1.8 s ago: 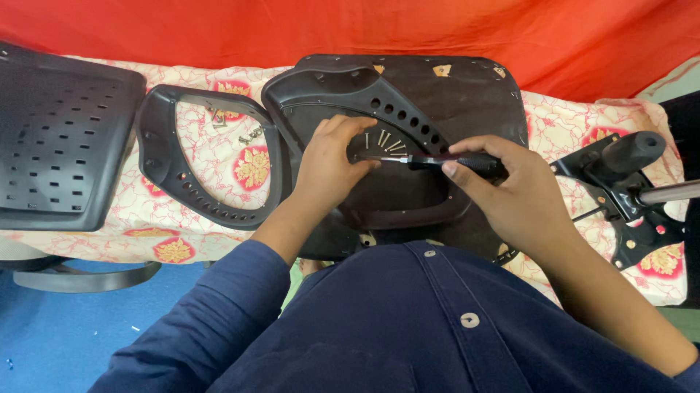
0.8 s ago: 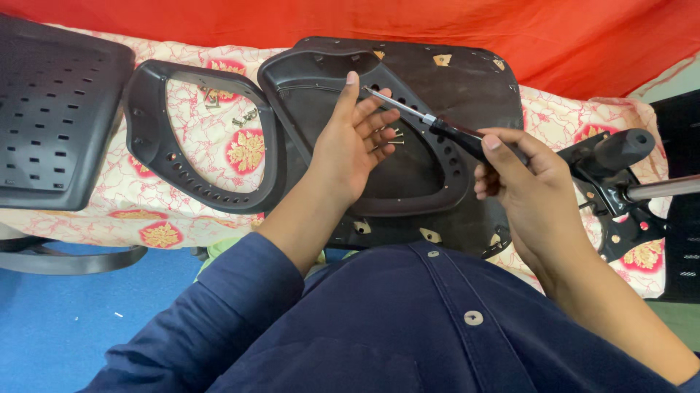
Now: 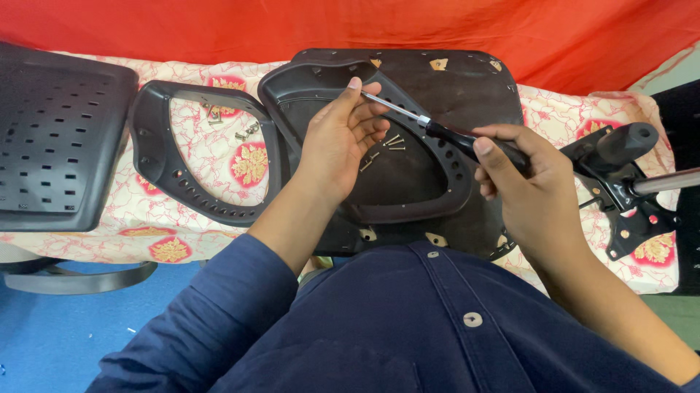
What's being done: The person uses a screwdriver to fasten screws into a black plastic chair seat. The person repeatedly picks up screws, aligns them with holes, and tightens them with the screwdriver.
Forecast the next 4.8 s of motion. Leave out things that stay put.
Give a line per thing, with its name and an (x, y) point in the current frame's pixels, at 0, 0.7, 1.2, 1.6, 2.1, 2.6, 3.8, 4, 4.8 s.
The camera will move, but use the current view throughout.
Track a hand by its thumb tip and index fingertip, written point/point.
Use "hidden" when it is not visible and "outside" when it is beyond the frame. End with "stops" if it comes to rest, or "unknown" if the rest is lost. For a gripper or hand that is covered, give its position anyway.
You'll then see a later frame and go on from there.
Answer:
black-handled screwdriver: (448, 134) (448, 122) (498, 143) (450, 173) (412, 184) (406, 185) (413, 212) stops
black plastic armrest with holes: (392, 94) (392, 94) (399, 68) (427, 83) (432, 95) (421, 92) stops
small silver screw: (363, 93) (367, 64) (408, 158) hidden hidden hidden hidden hidden hidden
left hand: (352, 83)/(377, 91) (377, 108)/(398, 118) (378, 208)/(366, 168) (368, 223)/(360, 179) (365, 221)/(360, 190) (367, 221)/(358, 195) (368, 226)/(368, 191) (368, 226)/(371, 190) (370, 226)/(372, 195)
right hand: (483, 144)/(475, 140) (499, 130)/(483, 163) (522, 136)/(520, 134) (462, 177)/(473, 164) (405, 194)/(416, 174) (401, 191)/(410, 172) (412, 231)/(415, 200) stops

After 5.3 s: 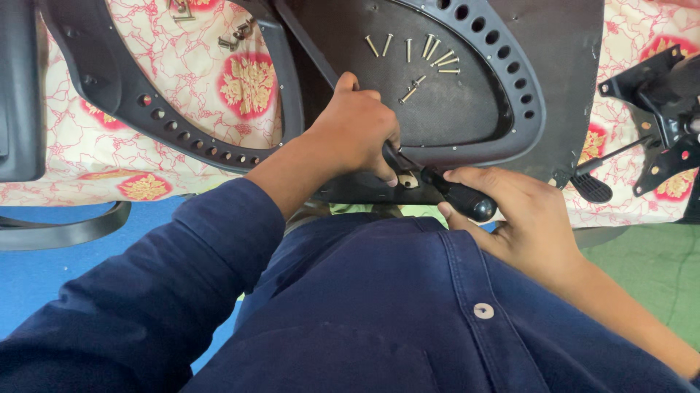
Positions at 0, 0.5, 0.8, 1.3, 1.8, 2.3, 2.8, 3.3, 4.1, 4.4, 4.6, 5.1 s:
black-handled screwdriver: (446, 187) (471, 164) (480, 159) (483, 156) (486, 156) (488, 154) (488, 153) (451, 159) (444, 144) (444, 161) stops
black plastic armrest with holes: (465, 9) (467, 9) (468, 8) (470, 9) (471, 10) (472, 10) (470, 7) outside (452, 1) (451, 0) (455, 5) (464, 4)
left hand: (384, 192)/(388, 153) (387, 192)/(388, 152) (386, 190)/(385, 152) (388, 189)/(387, 149) (386, 189)/(386, 150) (388, 189)/(387, 152) (387, 190)/(387, 154) (387, 196)/(384, 158) (386, 196)/(375, 158) (387, 199)/(385, 154) (386, 198)/(383, 155) (406, 199)/(395, 159)
right hand: (445, 211)/(453, 175) (488, 177)/(495, 160) (506, 162)/(504, 149) (516, 156)/(510, 145) (522, 151)/(514, 148) (529, 145)/(515, 149) (526, 143)/(514, 151) (442, 171)/(459, 145) (484, 121)/(432, 113) (467, 145)/(488, 147) (468, 118)/(455, 120) (460, 134)/(473, 142)

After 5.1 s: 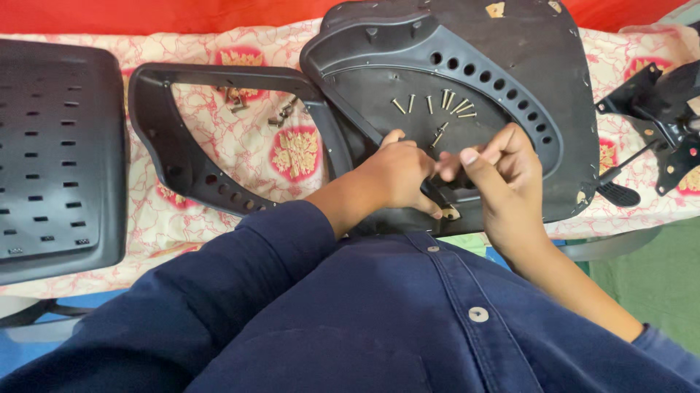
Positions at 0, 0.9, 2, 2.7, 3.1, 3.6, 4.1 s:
black-handled screwdriver: (465, 178) (477, 174) (469, 152) (453, 155) (438, 166) (434, 170) (430, 168)
black plastic armrest with holes: (454, 59) (450, 62) (456, 59) (445, 55) (436, 56) stops
left hand: (433, 221)/(417, 188) (420, 217)/(420, 188) (425, 214)/(423, 183) (400, 204)/(415, 170) (384, 199)/(387, 175) stops
right hand: (470, 155)/(483, 159) (491, 140)/(487, 144) (491, 127)/(466, 137) (469, 135)/(445, 150) (424, 142)/(426, 150) (416, 148)/(432, 146) (416, 152)/(432, 152)

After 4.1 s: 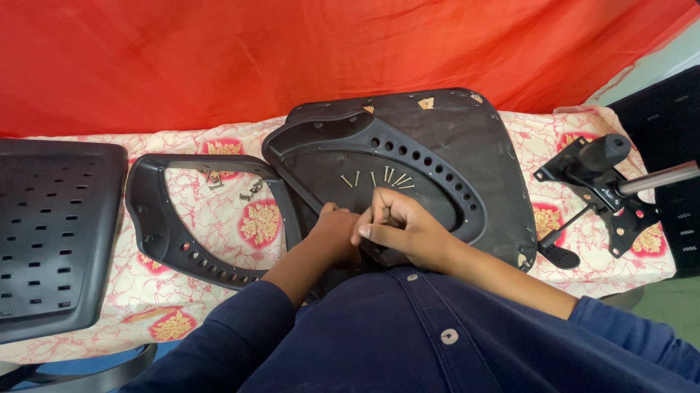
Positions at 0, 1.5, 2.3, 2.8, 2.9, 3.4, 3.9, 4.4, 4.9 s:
black-handled screwdriver: (380, 242) (382, 227) (379, 233) (381, 224) (380, 226) (382, 227) (379, 240) stops
right hand: (367, 229)/(381, 227) (379, 204)/(354, 215) (369, 213)/(361, 226) (381, 195)/(359, 211) (377, 200)/(360, 219) (376, 198)/(365, 218) (364, 221)/(377, 224) (370, 224)/(383, 225) (377, 221)/(372, 233)

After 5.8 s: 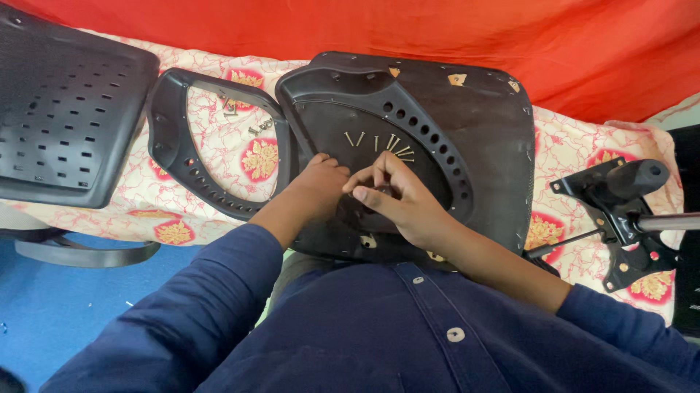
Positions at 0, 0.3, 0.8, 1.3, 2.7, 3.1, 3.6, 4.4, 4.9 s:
black-handled screwdriver: (370, 205) (372, 201) (362, 195) (363, 183) (372, 190) (367, 192) (372, 196) (381, 198) (378, 204)
left hand: (329, 203)/(343, 193) (328, 206)/(344, 193) (342, 210)/(354, 197) (340, 214)/(357, 198) (341, 218)/(359, 201) (341, 215)/(361, 198) (347, 210)/(363, 199) (346, 204)/(352, 207) (348, 202)/(351, 205)
right hand: (362, 190)/(379, 189) (373, 181)/(355, 195) (367, 174)/(374, 183) (374, 161)/(354, 172) (382, 172)/(364, 185) (365, 165)/(362, 176) (377, 172)/(386, 178) (395, 172)/(388, 178) (378, 192)/(389, 194)

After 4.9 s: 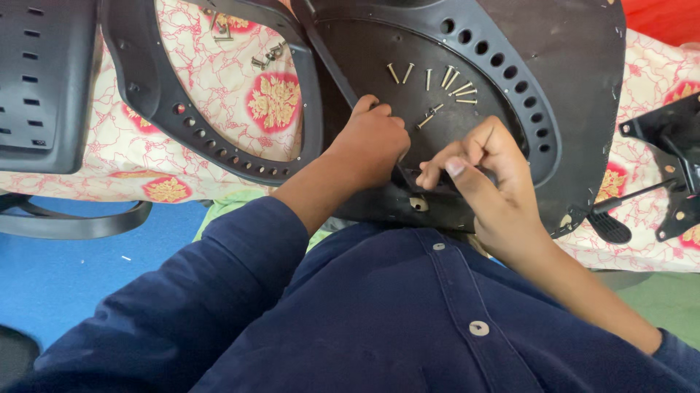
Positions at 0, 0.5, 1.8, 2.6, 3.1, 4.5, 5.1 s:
black-handled screwdriver: (454, 179) (462, 161) (455, 169) (460, 176) (449, 176) (443, 170) (439, 178)
left hand: (384, 160)/(387, 163) (389, 158)/(392, 156) (380, 166)/(388, 166) (375, 171)/(386, 168) (372, 173)/(385, 168) (375, 169)/(385, 165) (376, 180)/(386, 167)
right hand: (455, 163)/(470, 166) (485, 134)/(492, 132) (468, 139)/(483, 145) (455, 138)/(467, 153) (442, 161)/(462, 160) (455, 150)/(451, 158) (443, 163)/(449, 168)

